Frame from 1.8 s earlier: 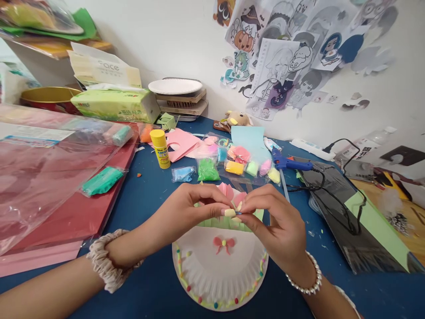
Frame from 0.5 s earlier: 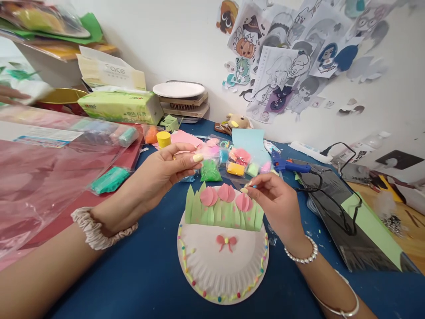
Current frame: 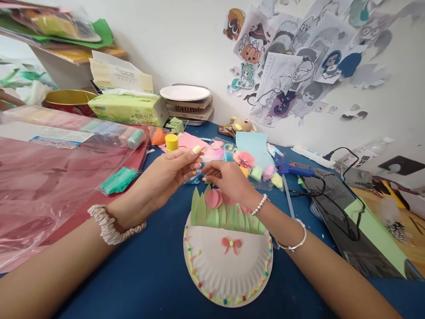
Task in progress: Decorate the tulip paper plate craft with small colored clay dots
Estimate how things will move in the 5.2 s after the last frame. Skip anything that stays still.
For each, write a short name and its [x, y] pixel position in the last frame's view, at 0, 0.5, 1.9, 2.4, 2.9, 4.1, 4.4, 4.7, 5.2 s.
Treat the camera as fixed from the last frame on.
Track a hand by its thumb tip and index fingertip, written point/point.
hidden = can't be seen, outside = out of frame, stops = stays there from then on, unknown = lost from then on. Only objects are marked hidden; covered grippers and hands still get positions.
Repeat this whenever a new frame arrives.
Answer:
small blue clay piece: hidden hidden hidden [222, 180] hidden [235, 211] [237, 208] [239, 209] hidden
left hand: [201, 151]/[202, 158] [200, 152]/[199, 160] [216, 169]/[212, 166] [219, 165]/[228, 178] [225, 185]/[224, 174] [240, 205]/[232, 214] [240, 204]/[234, 216] stops
right hand: [206, 177]/[199, 175] [204, 177]/[197, 178] [195, 172]/[198, 175] unknown

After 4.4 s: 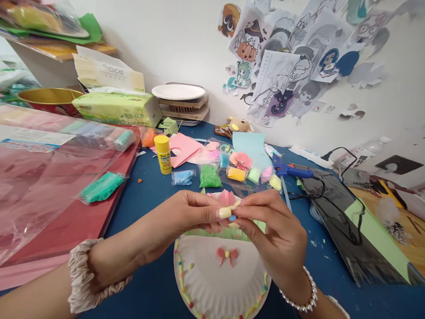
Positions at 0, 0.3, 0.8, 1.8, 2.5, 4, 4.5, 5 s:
left hand: [236, 213]/[229, 228] [234, 217]/[233, 227] [236, 217]/[233, 228] [236, 220]/[234, 224] [235, 216]/[230, 226] [235, 211]/[233, 233] [234, 212]/[225, 238] [232, 213]/[222, 239]
right hand: [237, 217]/[233, 215] [240, 218]/[236, 218] [238, 219]/[236, 219] [238, 218]/[237, 217] [235, 220]/[232, 215] [246, 219]/[243, 219] [240, 223]/[238, 219] [240, 224]/[236, 222]

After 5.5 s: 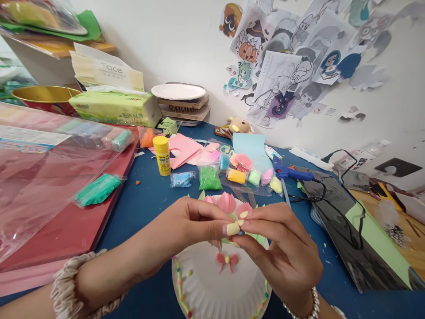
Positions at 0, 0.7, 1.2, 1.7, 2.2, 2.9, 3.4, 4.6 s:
left hand: [240, 230]/[240, 244] [243, 233]/[241, 238] [242, 235]/[234, 246] [242, 235]/[237, 242] [241, 229]/[237, 236] [244, 233]/[239, 242] [240, 234]/[238, 237] [235, 233]/[228, 245]
right hand: [240, 231]/[243, 227] [237, 234]/[239, 227] [235, 239]/[233, 226] [234, 236]/[233, 225] [249, 229]/[240, 216] [245, 229]/[235, 224] [254, 219]/[239, 221] [239, 230]/[239, 232]

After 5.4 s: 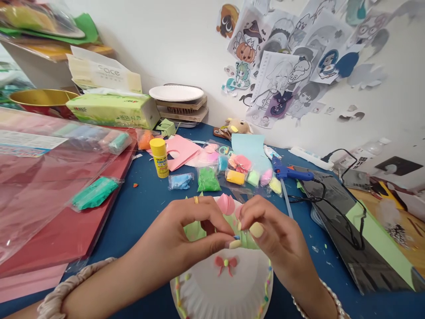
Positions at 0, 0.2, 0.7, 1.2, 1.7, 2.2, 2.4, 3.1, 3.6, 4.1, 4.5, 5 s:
small blue clay piece: [237, 237] [238, 244] [240, 250] [242, 256] [236, 243] [236, 239] [235, 239] [235, 236] stops
left hand: [233, 239]/[230, 250] [237, 245]/[233, 254] [239, 256]/[234, 261] [243, 268]/[237, 261] [237, 248]/[235, 247] [233, 241]/[231, 243] [232, 241]/[232, 244] [229, 237]/[233, 235] [227, 236]/[231, 238] [228, 235]/[231, 237] [230, 237]/[231, 239] [227, 235]/[229, 240]
right hand: [248, 226]/[244, 237] [240, 237]/[244, 253] [237, 242]/[244, 266] [238, 240]/[245, 261] [238, 232]/[242, 252] [239, 230]/[241, 246] [238, 233]/[244, 248] [239, 230]/[242, 243] [238, 229]/[242, 241] stops

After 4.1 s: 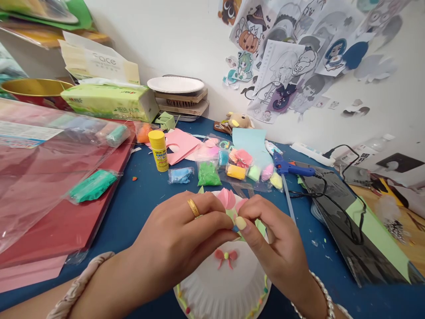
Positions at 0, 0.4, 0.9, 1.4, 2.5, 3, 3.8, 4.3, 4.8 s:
small blue clay piece: [236, 229] [236, 229] [236, 228] [236, 229] [229, 213] [233, 221] [236, 222] [234, 216] [234, 216]
left hand: [229, 229]/[232, 230] [231, 231]/[232, 232] [228, 228]/[229, 233] [229, 228]/[230, 230] [225, 215]/[225, 219] [227, 219]/[228, 223] [234, 226]/[241, 234] [229, 219]/[235, 236] [230, 219]/[240, 231]
right hand: [240, 222]/[243, 235] [239, 222]/[242, 236] [240, 221]/[241, 234] [240, 220]/[243, 230] [256, 222]/[229, 205] [239, 220]/[238, 221] [242, 220]/[242, 224] [274, 233]/[237, 212] [261, 242]/[235, 209]

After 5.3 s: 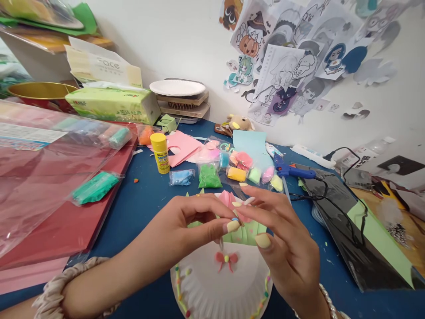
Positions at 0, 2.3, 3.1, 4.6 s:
small blue clay piece: [235, 219] hidden [199, 267] [192, 279]
left hand: [231, 225]/[238, 233] [160, 311]/[186, 296] [168, 298]/[179, 277] [185, 290]/[201, 279]
right hand: [255, 233]/[237, 210] [198, 264]/[193, 271] [203, 264]/[193, 262] [204, 275]/[198, 280]

